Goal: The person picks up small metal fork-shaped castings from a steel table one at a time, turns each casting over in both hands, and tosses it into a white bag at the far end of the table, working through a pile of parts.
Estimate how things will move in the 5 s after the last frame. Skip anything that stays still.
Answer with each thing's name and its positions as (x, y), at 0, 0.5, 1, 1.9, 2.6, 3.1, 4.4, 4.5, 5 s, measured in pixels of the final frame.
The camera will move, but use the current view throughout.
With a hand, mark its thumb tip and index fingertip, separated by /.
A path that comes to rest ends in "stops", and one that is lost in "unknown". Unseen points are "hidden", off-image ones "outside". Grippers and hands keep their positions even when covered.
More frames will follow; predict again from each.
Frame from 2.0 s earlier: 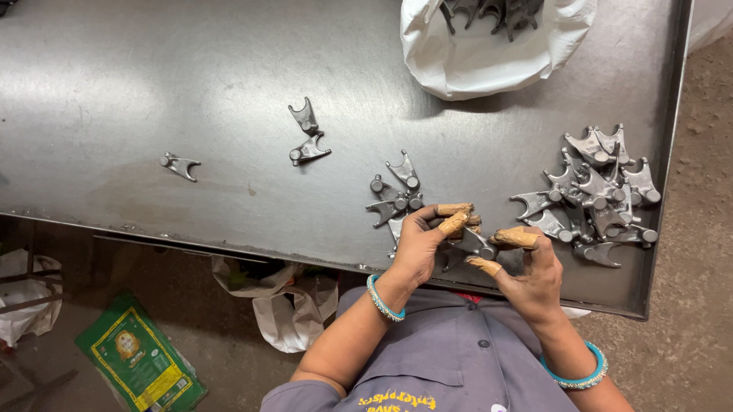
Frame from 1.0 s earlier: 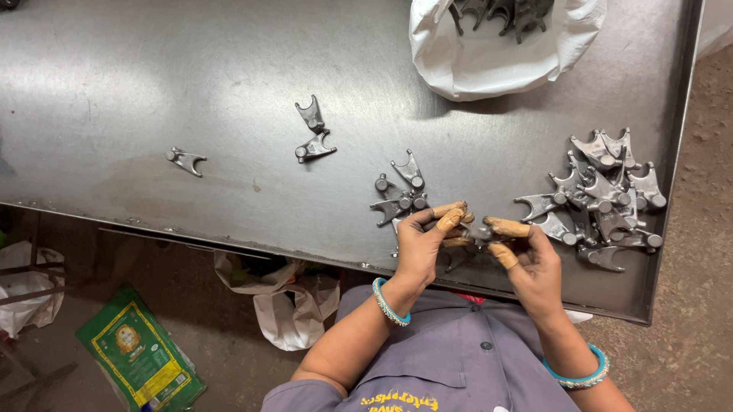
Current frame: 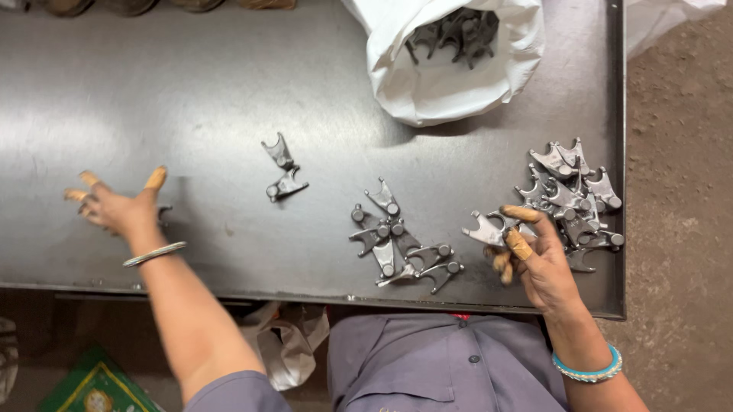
metal fork casting: (488, 231) (475, 251) (467, 256) (559, 196) (581, 183) stops
metal fork casting: (164, 213) (164, 213) (164, 213) (266, 172) (355, 206) (349, 191) stops
metal fork casting: (286, 185) (286, 185) (286, 185) (292, 181) (399, 201) stops
metal fork casting: (441, 274) (441, 274) (441, 274) (441, 274) (437, 273) (471, 228) (475, 258) stops
metal fork casting: (428, 254) (428, 254) (428, 254) (428, 254) (428, 254) (428, 254) (425, 238) stops
metal fork casting: (370, 238) (370, 238) (370, 238) (370, 238) hidden hidden (400, 199) stops
metal fork casting: (385, 257) (385, 257) (385, 257) (385, 257) (385, 257) (385, 257) (389, 242) (387, 244) (373, 259)
left hand: (171, 168)/(74, 165) (175, 157)/(138, 162) (283, 191)/(260, 178) (322, 188)/(272, 143) (398, 230)/(371, 179) (408, 284)/(364, 212) (428, 249)/(403, 204) (436, 251)/(420, 214) (448, 251)/(450, 246)
right hand: (514, 238)/(507, 217) (503, 237)/(480, 244) (494, 241)/(473, 247) (554, 203)/(574, 198) (434, 260)/(436, 235) (473, 240)/(479, 225) (489, 266)/(496, 243) (495, 264)/(490, 246) (507, 244)/(484, 242)

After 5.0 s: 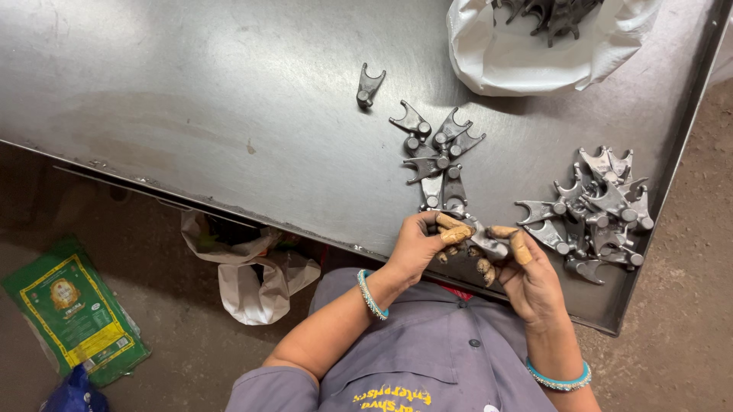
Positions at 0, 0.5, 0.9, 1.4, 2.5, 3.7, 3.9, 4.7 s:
metal fork casting: (411, 120) (411, 120) (411, 120) (411, 120) (430, 147) (438, 153) stops
metal fork casting: (369, 86) (369, 86) (369, 86) (394, 111) (412, 153) (416, 163) (416, 163) (422, 161)
metal fork casting: (486, 241) (481, 243) (524, 190) hidden hidden hidden hidden hidden
metal fork casting: (447, 212) (447, 212) (447, 212) (454, 220) (498, 229) hidden hidden hidden
metal fork casting: (454, 187) (454, 187) (454, 187) (454, 187) (454, 187) (498, 226) (508, 226) hidden
left hand: (462, 230)/(464, 227) (456, 234)/(454, 235) (405, 151)/(376, 130) (410, 137)/(392, 107) (418, 186)/(414, 155) (425, 206)/(419, 171) (427, 203)/(420, 169) (430, 200)/(424, 168)
right hand: (522, 239)/(498, 232) (513, 236)/(485, 240) (520, 195)/(520, 181) (454, 236)/(461, 210) (527, 228)/(512, 230) (489, 237)/(509, 219) (518, 233)/(530, 213) (503, 218)/(504, 196)

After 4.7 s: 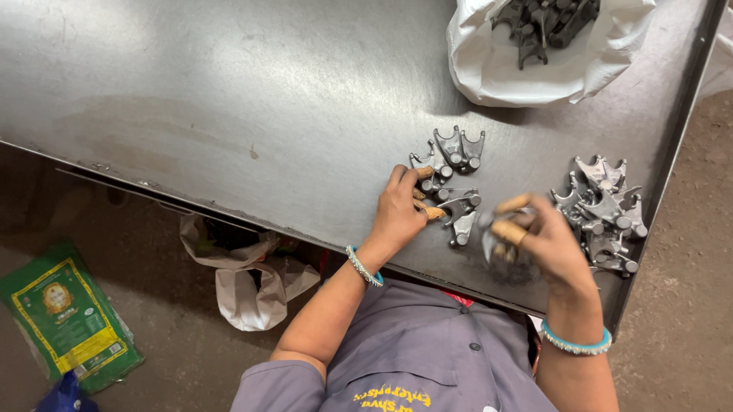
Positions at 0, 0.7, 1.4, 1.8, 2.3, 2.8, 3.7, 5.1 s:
metal fork casting: (460, 206) (473, 213) (480, 226) (493, 236) hidden hidden hidden hidden
metal fork casting: hidden hidden (458, 198) (458, 198) (450, 195) (481, 220) (472, 220) (594, 190)
left hand: (430, 207)/(423, 175) (426, 192)/(421, 169) (459, 223)/(463, 211) (433, 199)/(432, 190) (415, 193)/(410, 173) (449, 218)/(452, 191) (451, 212)/(452, 190) (424, 185)/(416, 153)
right hand: (501, 225)/(502, 203) (481, 229)/(495, 214) (503, 232)/(490, 228) (482, 228)/(481, 216) (445, 208)/(451, 185) (504, 222)/(504, 193) (489, 224)/(483, 220) (570, 198)/(599, 193)

